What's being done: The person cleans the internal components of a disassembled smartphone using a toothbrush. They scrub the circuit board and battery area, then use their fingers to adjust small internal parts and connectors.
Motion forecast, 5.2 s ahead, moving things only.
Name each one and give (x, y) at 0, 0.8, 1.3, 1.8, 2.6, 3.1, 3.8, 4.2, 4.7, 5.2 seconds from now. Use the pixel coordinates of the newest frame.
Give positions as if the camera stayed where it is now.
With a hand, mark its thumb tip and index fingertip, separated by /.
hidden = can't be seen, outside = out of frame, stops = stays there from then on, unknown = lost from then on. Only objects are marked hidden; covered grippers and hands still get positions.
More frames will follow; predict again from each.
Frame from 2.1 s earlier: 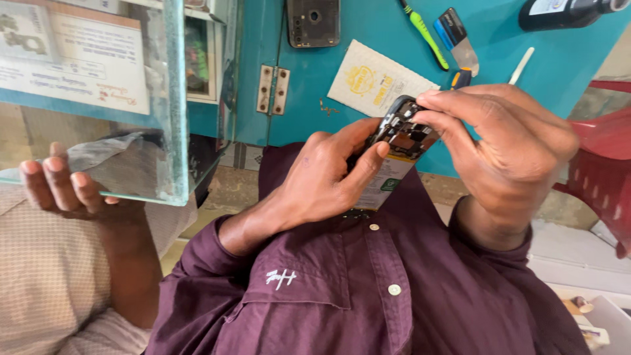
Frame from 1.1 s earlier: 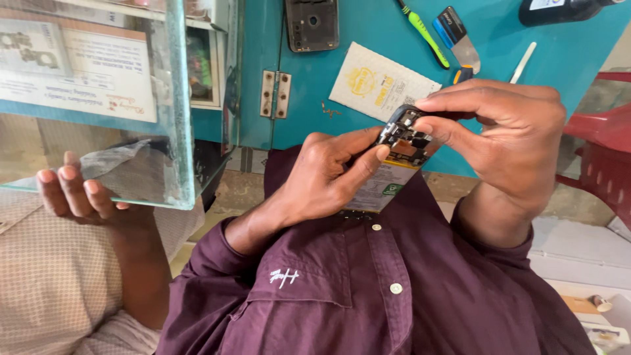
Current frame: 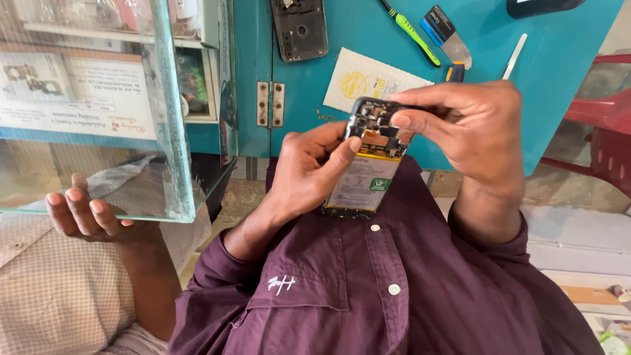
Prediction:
opened smartphone with exposed battery: (368, 160) (363, 106) (374, 107) (372, 90) (374, 102) (375, 90) (380, 80) stops
tiny phone component: hidden hidden hidden hidden hidden hidden hidden (315, 118) (317, 113) (337, 111)
left hand: (356, 141)/(363, 128) (340, 93)/(353, 88) (347, 91)/(356, 90) (356, 88)/(358, 77) (317, 97)/(316, 79) (321, 116)/(316, 98) (318, 120)/(310, 115) (313, 116)/(306, 113) (315, 115)/(313, 112) (333, 116)/(337, 109)
right hand: (399, 114)/(399, 95) (389, 104)/(392, 66) (391, 105)/(395, 64) (368, 134)/(399, 67) (384, 128)/(389, 80) (375, 125)/(394, 64) (355, 134)/(356, 101) (333, 124)/(334, 119) (329, 122)/(335, 118) (339, 112)/(345, 106)

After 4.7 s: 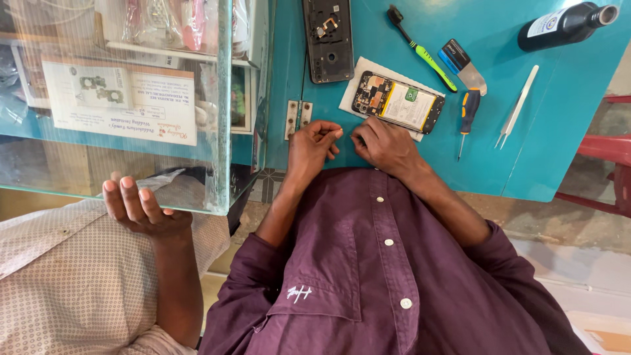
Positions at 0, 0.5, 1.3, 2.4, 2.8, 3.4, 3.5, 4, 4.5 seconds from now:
opened smartphone with exposed battery: (398, 103) (398, 103) (394, 97) (351, 86) (356, 92) stops
tiny phone component: (342, 129) (361, 128) (348, 123) (335, 119) (342, 119) (356, 122) stops
left hand: (340, 131)/(339, 129) (357, 133)/(361, 126) (341, 122)/(342, 126) (331, 119)/(334, 118) (337, 120)/(340, 117) (350, 124)/(351, 121) (352, 125)/(353, 122) (340, 121)/(341, 109) (347, 127)/(350, 123)
right hand: (353, 138)/(359, 134) (363, 128)/(369, 124) (404, 118)/(418, 90) (356, 121)/(372, 72) (357, 132)/(366, 101) (359, 127)/(360, 120) (360, 125)/(360, 121) (382, 108)/(376, 114) (365, 126)/(363, 129)

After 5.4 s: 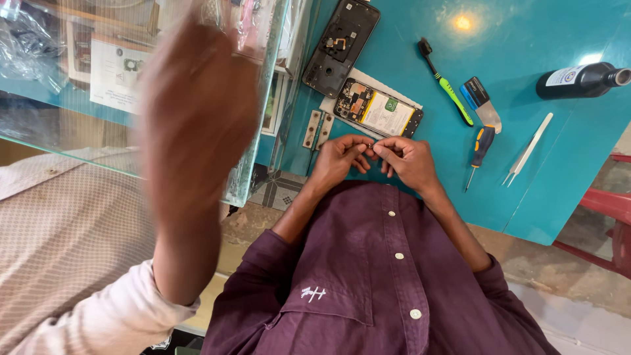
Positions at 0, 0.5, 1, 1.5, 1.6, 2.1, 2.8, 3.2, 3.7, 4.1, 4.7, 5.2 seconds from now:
left hand: (363, 146)/(371, 142) (365, 146)/(373, 144) (368, 148)/(374, 143) (371, 141)/(373, 129) (370, 142)/(371, 126) (362, 140)/(366, 132) (363, 115)/(362, 104) (348, 77)/(336, 54) (367, 149)/(358, 153) (370, 152)/(373, 141) (362, 146)/(363, 144) (361, 144)/(361, 143)
right hand: (375, 146)/(372, 146) (378, 147)/(375, 147) (385, 146)/(382, 146) (397, 139)/(391, 140) (398, 138)/(391, 139) (394, 132)/(396, 121) (399, 136)/(397, 136) (409, 133)/(407, 134) (409, 136)/(408, 136) (385, 142)/(382, 140) (391, 133)/(392, 124) (387, 125)/(393, 122)

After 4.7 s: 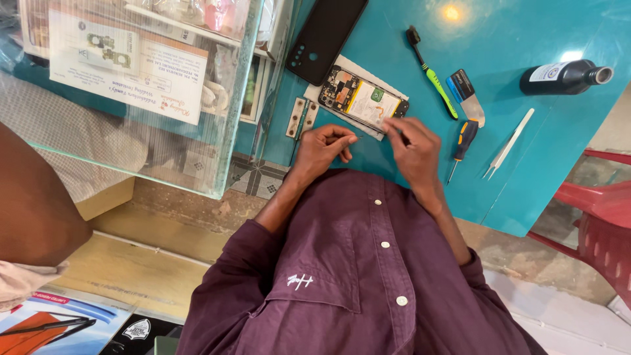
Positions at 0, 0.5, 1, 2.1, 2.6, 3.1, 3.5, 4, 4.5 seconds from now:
tiny phone component: (358, 137) (359, 138) (377, 125) (381, 125) (380, 125) (379, 126) (401, 129) (404, 125) hidden
left hand: (352, 138)/(353, 137) (351, 136)/(351, 135) (367, 123)/(371, 116) (373, 124)/(380, 120) (375, 124)/(380, 120) (376, 121)/(378, 119) (362, 111)/(372, 111) (297, 326)/(327, 302) (326, 261)/(336, 253)
right hand: (383, 127)/(385, 117) (379, 118)/(385, 115) (384, 125)/(383, 122) (387, 124)/(386, 122) (385, 126)/(382, 122) (384, 129)/(383, 125) (409, 130)/(408, 128) (410, 128)/(408, 127) (346, 326)/(338, 290)

